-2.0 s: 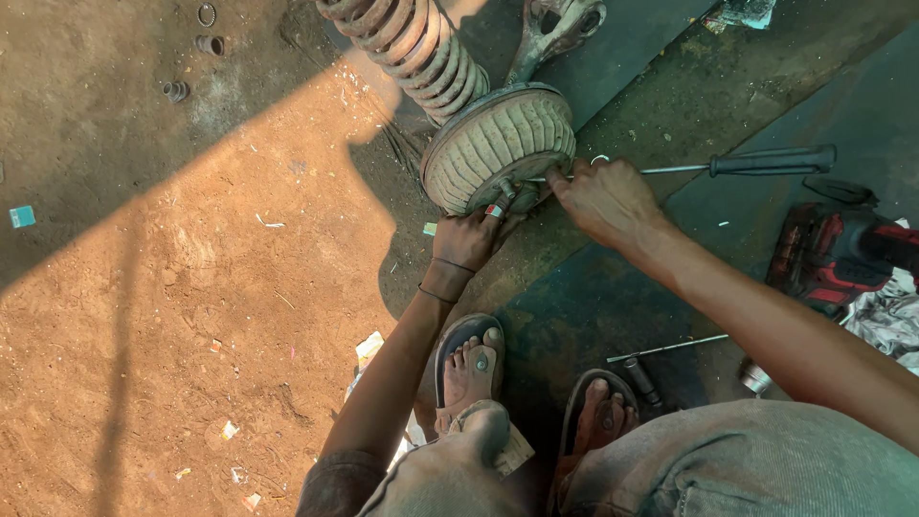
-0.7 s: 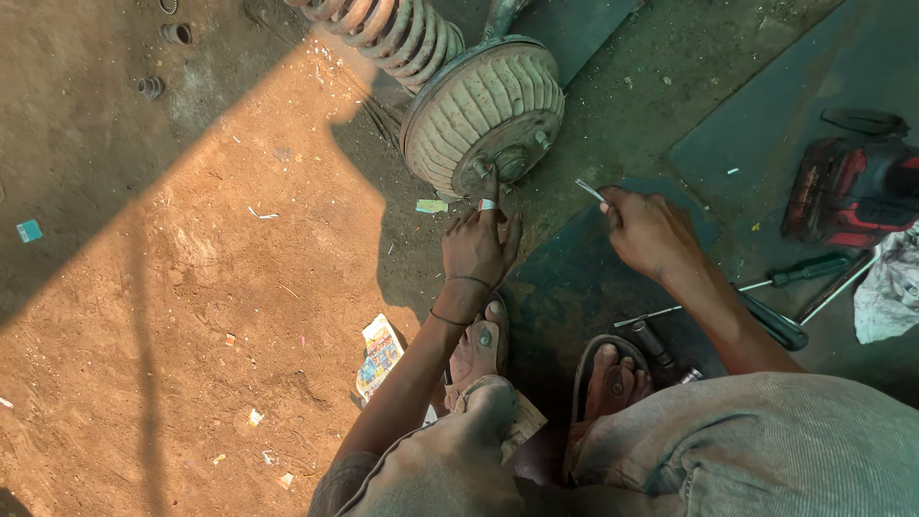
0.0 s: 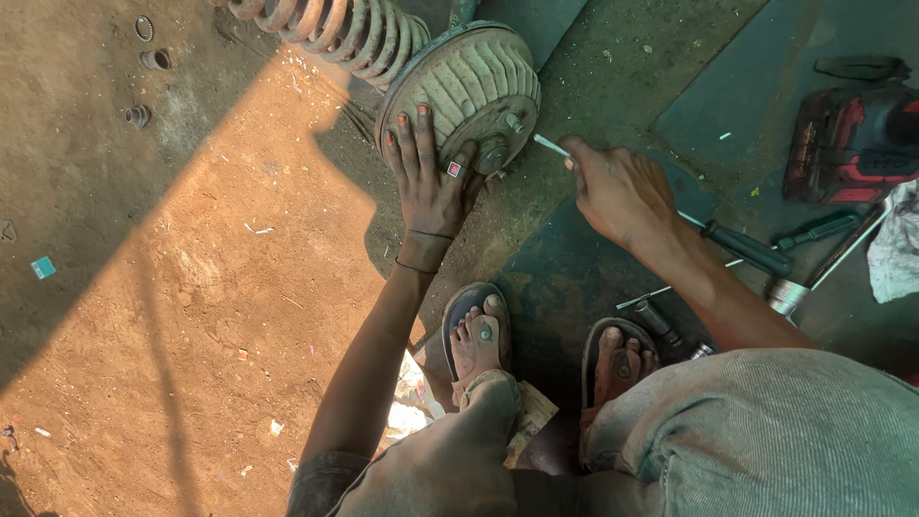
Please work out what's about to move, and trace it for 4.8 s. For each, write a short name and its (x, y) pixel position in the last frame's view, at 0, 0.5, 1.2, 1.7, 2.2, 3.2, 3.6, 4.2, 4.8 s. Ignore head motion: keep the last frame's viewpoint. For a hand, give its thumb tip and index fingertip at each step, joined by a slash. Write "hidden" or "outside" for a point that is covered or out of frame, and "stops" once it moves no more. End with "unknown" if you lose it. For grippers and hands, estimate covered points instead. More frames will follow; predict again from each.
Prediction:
ribbed metal brake drum: (462, 103) (461, 99) (459, 129) (462, 128) (460, 132) (462, 121) stops
black-handled flat screwdriver: (663, 207) (629, 57) (669, 102) (659, 100) (675, 122) (708, 166) (654, 243) (705, 266) (770, 286)
left hand: (486, 166)/(473, 136) (514, 160)/(489, 127) (516, 164)/(493, 125) (515, 167)/(493, 123) (485, 170)/(488, 122) (486, 178)/(468, 151) (460, 162)/(428, 132) (483, 97)/(479, 75) (478, 113)/(488, 75)
right hand: (574, 165)/(565, 149) (539, 124)/(543, 113) (548, 138)/(531, 103) (545, 131)/(529, 96) (539, 129)/(538, 109) (589, 169)/(590, 145) (611, 195)/(605, 171) (686, 206)/(693, 175) (739, 248)/(757, 276)

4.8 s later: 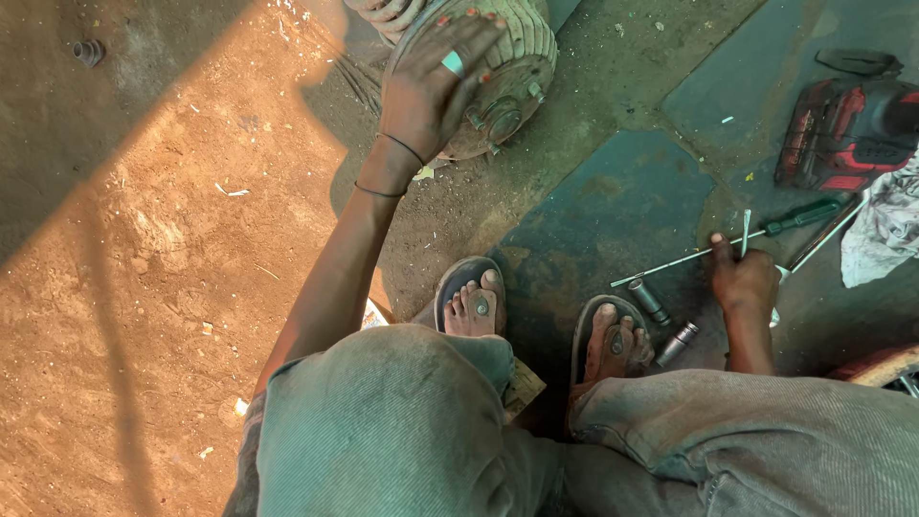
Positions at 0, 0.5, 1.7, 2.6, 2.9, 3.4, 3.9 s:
ribbed metal brake drum: (478, 79) (475, 66) (507, 59) stops
black-handled flat screwdriver: (741, 273) (772, 201) (628, 161) (643, 130) (645, 142) (645, 87) (638, 94)
green-handled screwdriver: (729, 243) (714, 193) (511, 18) (487, 35) (420, 23) (356, 68) (360, 70)
left hand: (487, 75)/(503, 33) (499, 86)/(518, 43) outside/(502, 12) (501, 10)/(499, 54) (441, 21)/(459, 45) (411, 62)/(416, 19) (419, 82)/(406, 33)
right hand: (715, 236)/(729, 263) (722, 171)/(712, 186) (583, 128)/(578, 127) (568, 116)/(559, 101) (566, 124)/(552, 107) (540, 112)/(548, 102) (552, 124)/(555, 114)

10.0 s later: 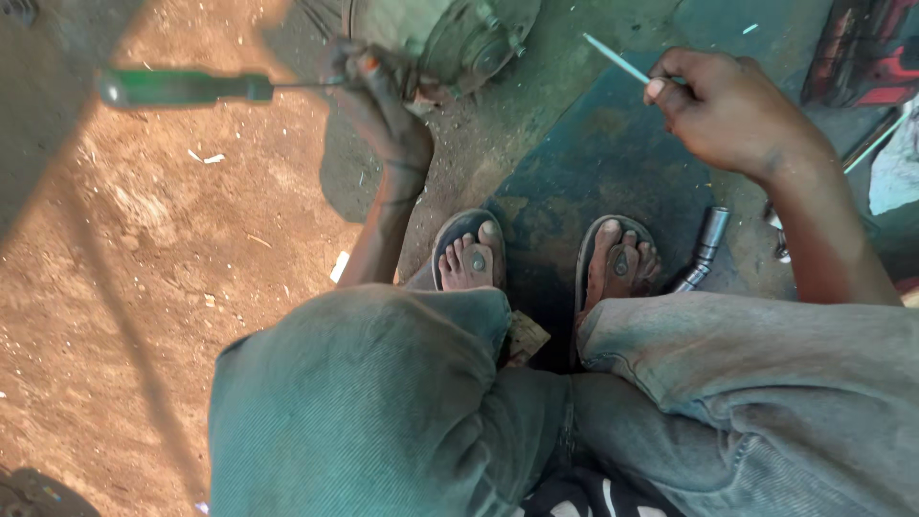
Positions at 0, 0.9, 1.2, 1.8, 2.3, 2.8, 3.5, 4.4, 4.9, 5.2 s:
ribbed metal brake drum: (448, 32) (448, 32) (448, 32) (448, 32) (448, 32) (448, 32) (448, 32) (448, 32) (448, 32) outside
black-handled flat screwdriver: (704, 108) outside outside (669, 44) (775, 221) (722, 38) outside (774, 158) (780, 146) (801, 148)
green-handled screwdriver: (273, 86) hidden hidden outside (693, 190) (685, 194) stops
left hand: (366, 43)/(363, 26) outside outside (415, 11)/outside (650, 215)/(638, 208) (460, 67)/(493, 75) (479, 43)/(497, 53) (670, 227)/(660, 160) (441, 112)/(438, 100) (365, 55)/(412, 59)

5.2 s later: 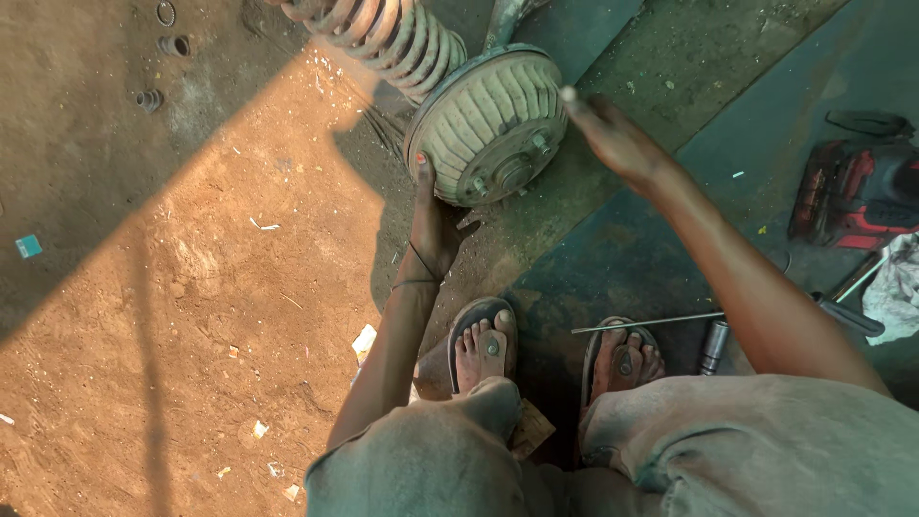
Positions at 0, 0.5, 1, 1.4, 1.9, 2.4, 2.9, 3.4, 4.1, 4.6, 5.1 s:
ribbed metal brake drum: (490, 129) (488, 131) (489, 130) (489, 131) (488, 131) (489, 120) (445, 106) (438, 109) stops
coil spring suspension and wheel hub assembly: (431, 60) (432, 60) (431, 62) (434, 66) (433, 68) (445, 38) outside outside outside (402, 2) (400, 4)
left hand: (418, 166)/(454, 167) (420, 171)/(448, 170) (405, 164)/(444, 167) (404, 166)/(439, 157) (409, 163)/(448, 160) (405, 152)/(450, 148) (348, 110)/(343, 76) (367, 108)/(349, 88) (398, 118)/(362, 104) (368, 139)/(392, 141) (372, 119)/(415, 118)
right hand: (572, 104)/(577, 96) (535, 86)/(538, 84) (529, 73)/(533, 67) (527, 82)/(551, 67) (544, 90)/(573, 69) (529, 68)/(577, 57) (461, 65)/(525, 55) (477, 75)/(517, 27) (479, 96)/(516, 45) (508, 51)/(525, 64) (485, 45)/(486, 66)

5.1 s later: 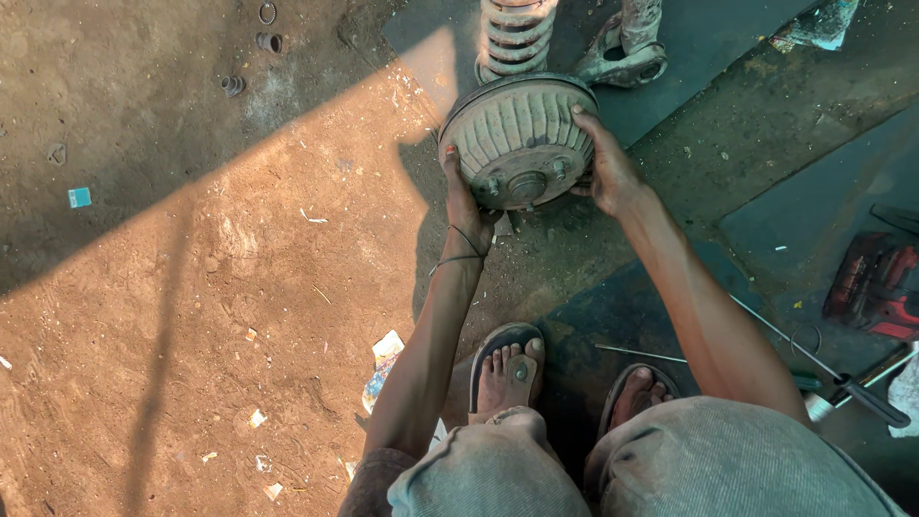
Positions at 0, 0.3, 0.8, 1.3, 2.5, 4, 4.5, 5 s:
ribbed metal brake drum: (518, 146) (528, 146) (524, 145) (529, 167) (582, 229) (794, 237) (783, 222) (783, 222)
coil spring suspension and wheel hub assembly: (515, 50) (513, 50) (508, 52) (507, 64) outside outside outside (475, 18)
left hand: (446, 141)/(477, 148) (445, 150)/(491, 170) (442, 139)/(476, 156) (449, 161)/(469, 177) outside outside (432, 13)/outside (437, 35)/(437, 35)
right hand: (571, 97)/(557, 114) (574, 151)/(567, 164) (565, 95)/(557, 118) (572, 128)/(567, 146) (595, 284)/(590, 254) (721, 282)/(743, 270) outside outside/(510, 4)

